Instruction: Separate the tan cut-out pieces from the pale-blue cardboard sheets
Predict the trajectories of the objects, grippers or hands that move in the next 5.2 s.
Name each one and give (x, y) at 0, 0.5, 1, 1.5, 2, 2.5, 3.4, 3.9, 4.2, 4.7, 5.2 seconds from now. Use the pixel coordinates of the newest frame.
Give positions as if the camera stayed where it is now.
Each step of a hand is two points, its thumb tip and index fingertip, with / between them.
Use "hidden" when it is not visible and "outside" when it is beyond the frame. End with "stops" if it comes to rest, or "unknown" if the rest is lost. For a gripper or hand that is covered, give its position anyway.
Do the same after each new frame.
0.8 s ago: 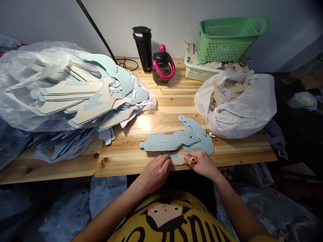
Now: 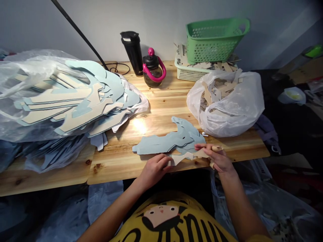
tan cut-out strip: (175, 160) (175, 160) (175, 160) (176, 160) (176, 158) (177, 157) (176, 159) (177, 159) (179, 157) stops
pale-blue curved sheet: (178, 154) (185, 157) stops
curled tan backing paper: (214, 151) (201, 152) (197, 153) (199, 154) (197, 154) (199, 154) (199, 154) (196, 154) (198, 154) (195, 153) (194, 154)
left hand: (171, 166)/(172, 162) (171, 166)/(173, 162) (171, 166)/(174, 162) (172, 166)/(173, 159) (172, 165)/(177, 160) (170, 165)/(176, 160) (171, 166)/(174, 162) (172, 167)/(173, 163) (173, 166)/(179, 158) (173, 164)/(181, 157) (173, 165)/(183, 155)
right hand: (203, 150)/(209, 155) (189, 152)/(191, 154) (189, 152)/(192, 154) (191, 152)/(193, 155) (190, 151)/(192, 153) (190, 152)/(193, 154) (190, 151)/(192, 154) (190, 152)/(192, 153) (190, 150)/(192, 153) (190, 151)/(192, 153) (190, 153)/(191, 153)

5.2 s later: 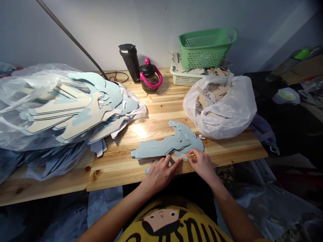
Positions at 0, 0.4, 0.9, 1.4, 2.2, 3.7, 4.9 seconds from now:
tan cut-out strip: (179, 159) (179, 158) (175, 165) (45, 84) (59, 110) stops
pale-blue curved sheet: (184, 159) (184, 159) (187, 169) (71, 80) (72, 101) stops
curled tan backing paper: (192, 157) (192, 164) (212, 150) hidden hidden (182, 155) (178, 159)
left hand: (172, 169)/(181, 158) (175, 173)/(176, 159) (167, 172)/(176, 162) (62, 106)/(52, 86) (161, 136)/(162, 126) (167, 164)/(167, 159) (164, 162)/(164, 161)
right hand: (189, 156)/(189, 156) (190, 158)/(185, 155) (204, 144)/(202, 142) (211, 106)/(213, 105) unknown

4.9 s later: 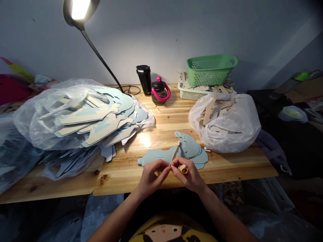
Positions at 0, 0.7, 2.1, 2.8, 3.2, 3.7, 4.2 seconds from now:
tan cut-out strip: (175, 153) (177, 163) (211, 160) (191, 167) (173, 173) (168, 178) (165, 180)
pale-blue curved sheet: (169, 155) (169, 155) (173, 166) (170, 173) (167, 167) (164, 172) (163, 172)
curled tan backing paper: (184, 169) (203, 163) (229, 172) (216, 172) (201, 174) (195, 177) (194, 179)
left hand: (170, 171)/(171, 170) (154, 170)/(157, 170) (160, 179)/(166, 172) (160, 182)/(159, 167) (142, 178)/(142, 173) (143, 185)/(145, 178) (143, 186)/(145, 178)
right hand: (172, 168)/(174, 171) (201, 152)/(201, 154) (225, 159)/(231, 166) (208, 161)/(212, 162) (190, 165)/(195, 166) (185, 169)/(190, 172) (183, 173)/(188, 175)

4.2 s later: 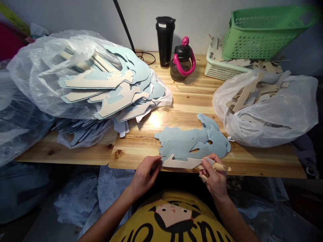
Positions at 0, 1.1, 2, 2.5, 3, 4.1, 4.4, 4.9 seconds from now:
tan cut-out strip: (183, 164) (184, 163) (194, 161) (193, 160) (193, 160) (195, 158) (197, 155) (170, 114)
pale-blue curved sheet: (183, 157) (188, 156) (199, 155) (199, 154) (199, 154) (203, 153) (208, 151) (190, 106)
curled tan backing paper: (215, 168) (213, 166) (235, 165) (238, 168) (219, 164) (221, 163) (243, 164) (247, 135)
left hand: (158, 166)/(161, 159) (165, 168)/(169, 164) (186, 166)/(189, 160) (186, 166)/(190, 162) (186, 166)/(191, 163) (187, 168)/(191, 160) (187, 165)/(194, 157) (159, 129)/(171, 112)
right hand: (203, 160)/(206, 162) (200, 158)/(203, 164) (224, 161)/(227, 166) (223, 161)/(220, 161) (207, 158)/(208, 160) (212, 157)/(213, 154) (235, 152)/(230, 146) (240, 128)/(240, 125)

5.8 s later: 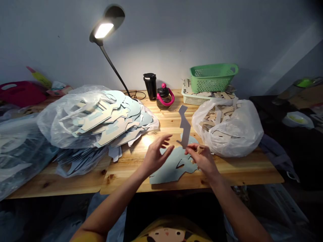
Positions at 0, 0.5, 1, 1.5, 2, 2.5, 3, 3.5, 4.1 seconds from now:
tan cut-out strip: (185, 126) (182, 146) (181, 154) (181, 154) (175, 164) (167, 159) (173, 163) (174, 166) (174, 168)
curled tan backing paper: (200, 149) (192, 167) (191, 169) (190, 172) (203, 170) (200, 165) (196, 158) (203, 162) (203, 163)
left hand: (172, 146)/(171, 137) (177, 162)/(178, 160) (175, 169)/(176, 168) (177, 169)/(175, 169) (166, 163)/(163, 168) (156, 169)/(158, 168) (156, 173)/(159, 172) (156, 170)/(156, 169) (157, 171)/(157, 172)
right hand: (188, 146)/(187, 151) (178, 164)/(179, 169) (177, 166)/(178, 173) (177, 170)/(180, 176) (202, 159)/(201, 162) (189, 162)/(190, 166) (186, 155)/(189, 160) (196, 155)/(193, 154) (190, 160)/(192, 162)

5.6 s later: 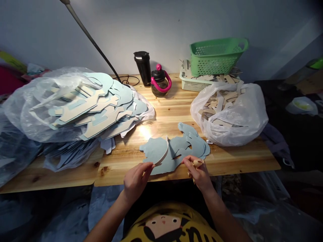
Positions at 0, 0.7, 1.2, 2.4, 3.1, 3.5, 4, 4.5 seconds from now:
tan cut-out strip: (165, 155) (175, 167) (176, 164) (170, 170) (169, 170) (169, 171) (170, 169) (176, 167)
curled tan backing paper: (197, 163) (193, 161) (200, 168) (193, 176) (188, 177) (188, 177) (187, 176) (189, 178)
left hand: (151, 168)/(151, 166) (157, 184)/(157, 182) (150, 179)/(148, 171) (149, 180)/(147, 169) (149, 179)/(151, 176) (149, 179)/(151, 177) (155, 178)/(159, 174) (170, 173)/(171, 169)
right hand: (185, 160)/(184, 165) (178, 161)/(181, 165) (183, 164)/(187, 164) (176, 172)/(178, 174) (176, 170)/(177, 175) (176, 171)/(178, 178) (176, 170)/(177, 176) (180, 171)/(179, 172)

